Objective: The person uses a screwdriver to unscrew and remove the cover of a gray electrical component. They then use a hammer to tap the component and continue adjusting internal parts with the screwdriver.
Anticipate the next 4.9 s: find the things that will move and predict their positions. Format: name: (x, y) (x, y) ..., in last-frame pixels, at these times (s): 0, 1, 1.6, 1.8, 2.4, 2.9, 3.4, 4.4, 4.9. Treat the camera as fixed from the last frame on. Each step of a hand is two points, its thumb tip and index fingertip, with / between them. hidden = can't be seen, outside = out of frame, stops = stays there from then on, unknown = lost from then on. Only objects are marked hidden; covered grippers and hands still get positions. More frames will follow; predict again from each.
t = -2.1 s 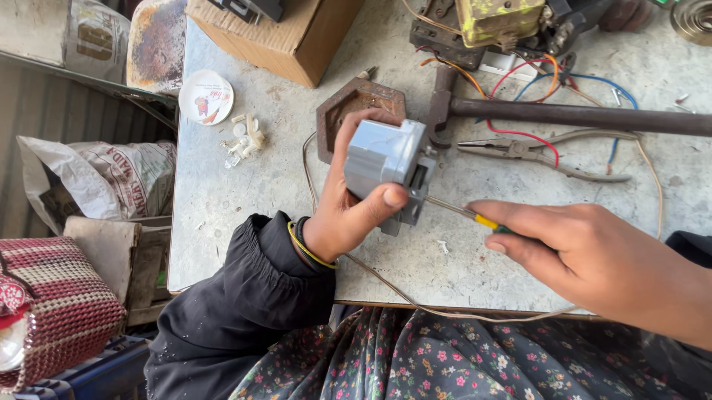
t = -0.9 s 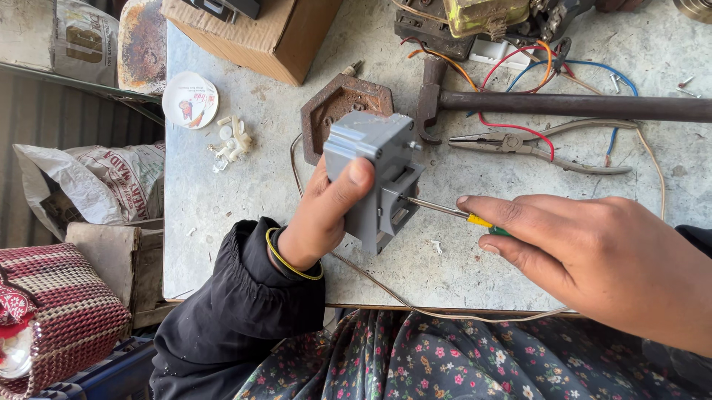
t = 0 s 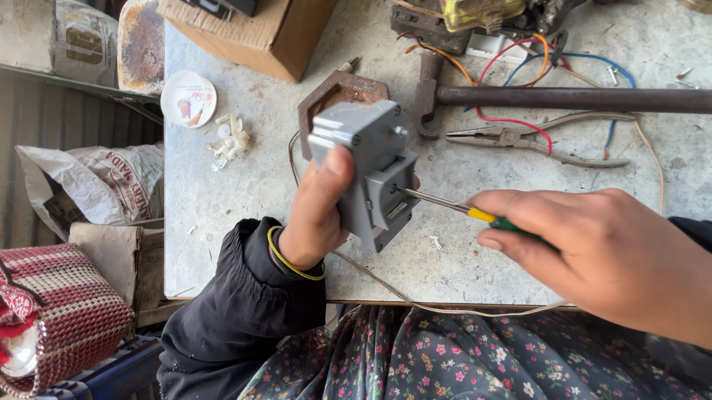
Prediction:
gray box-shaped electrical component: (365, 172) (341, 167) (368, 184) (378, 182) (338, 165) (382, 160) (367, 164) (357, 152) (415, 210)
thin green screwdriver with yellow sleeve: (492, 220) (487, 236) (478, 230) (476, 234) (457, 218) (488, 263) (481, 263) (478, 236) (514, 162)
left hand: (334, 157)/(382, 127) (289, 173)/(343, 104) (360, 221)/(367, 135) (372, 215)/(373, 135) (293, 166)/(336, 113) (303, 135)/(391, 129) (312, 169)/(359, 106) (336, 169)/(337, 109) (390, 180)/(414, 128)
right hand: (497, 249)/(483, 206) (483, 249)/(473, 245) (478, 243)/(459, 239) (468, 248)/(457, 223) (476, 238)/(455, 202) (478, 289)/(458, 249) (467, 277)/(451, 255) (475, 260)/(464, 226) (515, 191)/(509, 167)

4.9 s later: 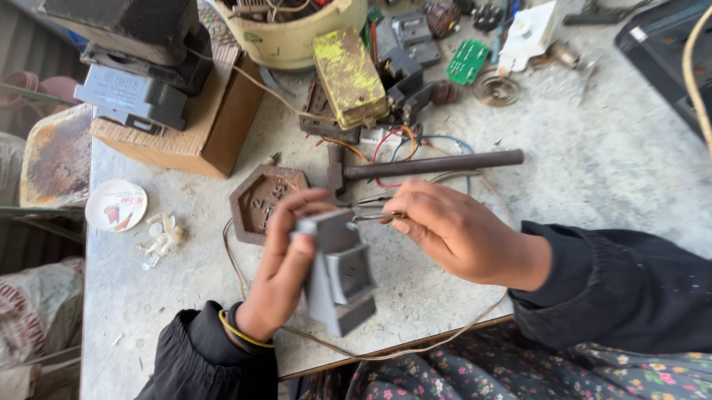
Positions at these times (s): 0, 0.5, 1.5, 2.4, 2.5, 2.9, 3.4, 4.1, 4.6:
gray box-shaped electrical component: (336, 270) (367, 251) stops
thin green screwdriver with yellow sleeve: (397, 216) (397, 217) (501, 100) stops
left hand: (308, 236)/(321, 199) (347, 246)/(341, 204) (344, 255)/(336, 209) (347, 245)/(337, 199) (347, 245)/(338, 199) (349, 245)/(340, 199) (347, 245)/(341, 199) (343, 217)/(334, 174) (579, 136)/(598, 64)
right hand: (396, 230)/(388, 214) (388, 241)/(385, 219) outside outside outside outside outside outside outside

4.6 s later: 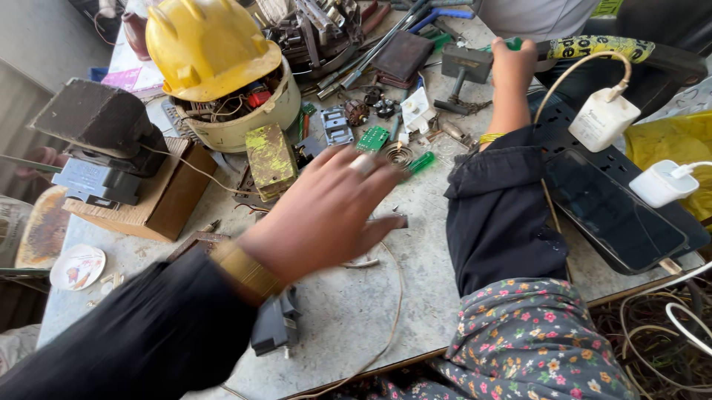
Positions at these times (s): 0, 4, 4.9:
large green-handled screwdriver: (501, 47) (407, 153) (302, 211)
left hand: (395, 221)/(400, 171) (387, 179)/(373, 104) (235, 252)/(186, 180)
right hand: (495, 33)/(511, 39) (436, 98)/(418, 98) (323, 220)/(319, 196)

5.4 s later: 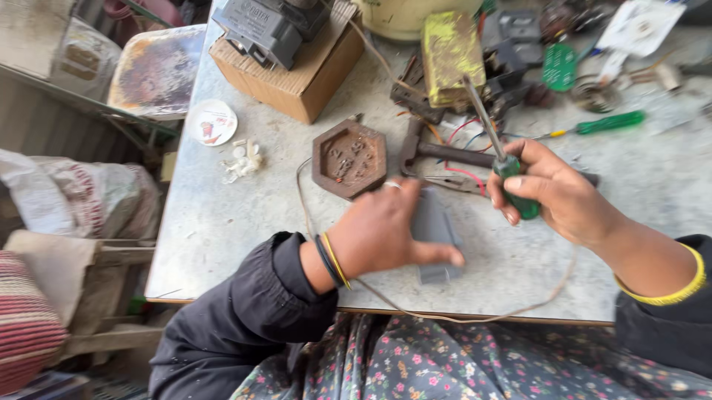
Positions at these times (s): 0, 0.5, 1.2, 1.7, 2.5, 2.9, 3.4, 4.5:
gray box-shaped electrical component: (436, 233) (441, 221) (369, 158) (375, 151) (386, 150) (389, 132) (401, 121) (396, 120)
large green-handled screwdriver: (505, 164) (512, 176) (456, 232) (459, 239) (471, 225) (459, 216) (457, 222) (471, 187)
left hand: (456, 265)/(415, 182) (432, 234)/(443, 186) (337, 122)/(377, 121) (363, 139)/(379, 127) (382, 149)/(379, 121) (390, 113)/(395, 105) (410, 99)/(405, 110) (405, 92)/(406, 103)
right hand: (519, 182)/(503, 163) (518, 200)/(511, 179) (468, 245)/(451, 229) (469, 240)/(445, 245) (475, 256)/(455, 208) (473, 220)/(443, 209) (464, 242)/(441, 205) (483, 214)/(462, 174)

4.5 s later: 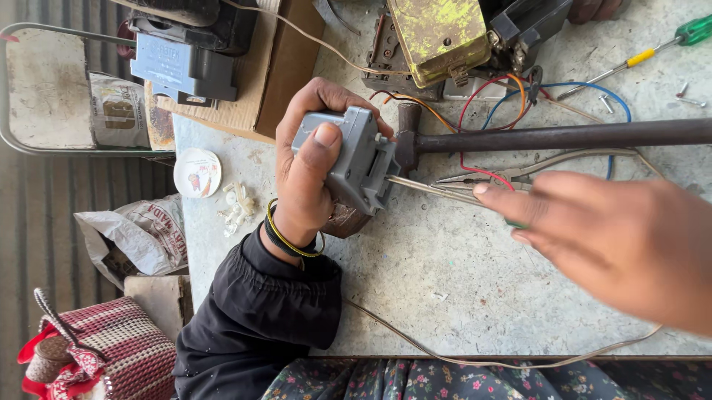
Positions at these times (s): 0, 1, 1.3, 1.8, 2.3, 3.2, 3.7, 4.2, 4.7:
gray box-shaped electrical component: (348, 158) (344, 154) (353, 160) (343, 158) (345, 158) (341, 167) (336, 175) (409, 237) (319, 184)
large green-handled screwdriver: (503, 211) (507, 201) (514, 192) (511, 193) (513, 189) (509, 180) (513, 198) (537, 157) (497, 230)
left hand: (329, 133)/(359, 115) (321, 126)/(352, 106) (332, 133)/(358, 120) (322, 133)/(350, 110) (322, 132)/(350, 109) (314, 140)/(335, 112) (304, 148)/(327, 122) (425, 244)/(412, 203) (251, 155)/(296, 126)
right hand: (533, 247)/(479, 199) (522, 223)/(520, 183) (525, 225)/(534, 178) (530, 218)/(528, 180) (530, 214)/(521, 169) (525, 204)/(533, 164) (519, 222)/(532, 188) (547, 187)/(555, 140) (517, 263)/(497, 211)

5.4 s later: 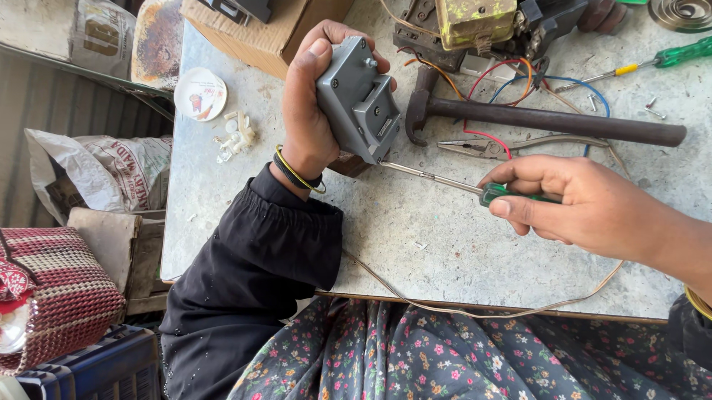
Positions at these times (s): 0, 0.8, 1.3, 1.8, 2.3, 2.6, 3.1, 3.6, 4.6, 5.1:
large green-handled screwdriver: (485, 193) (480, 196) (480, 195) (488, 193) (483, 197) (481, 196) (483, 196) (483, 202) (510, 191) (510, 191)
left hand: (317, 47)/(357, 47) (326, 51)/(362, 49) (323, 55)/(363, 56) (324, 62)/(353, 52) (316, 58)/(349, 50) (311, 55)/(342, 44) (317, 54)/(348, 46) (316, 55)/(348, 46) (305, 36)/(346, 32) (310, 41)/(352, 37)
right hand: (497, 208)/(485, 186) (495, 203)/(479, 205) (499, 191)/(471, 210) (502, 192)/(471, 200) (482, 214)/(466, 187) (484, 223)/(466, 185) (496, 222)/(476, 177) (480, 225)/(465, 187) outside outside

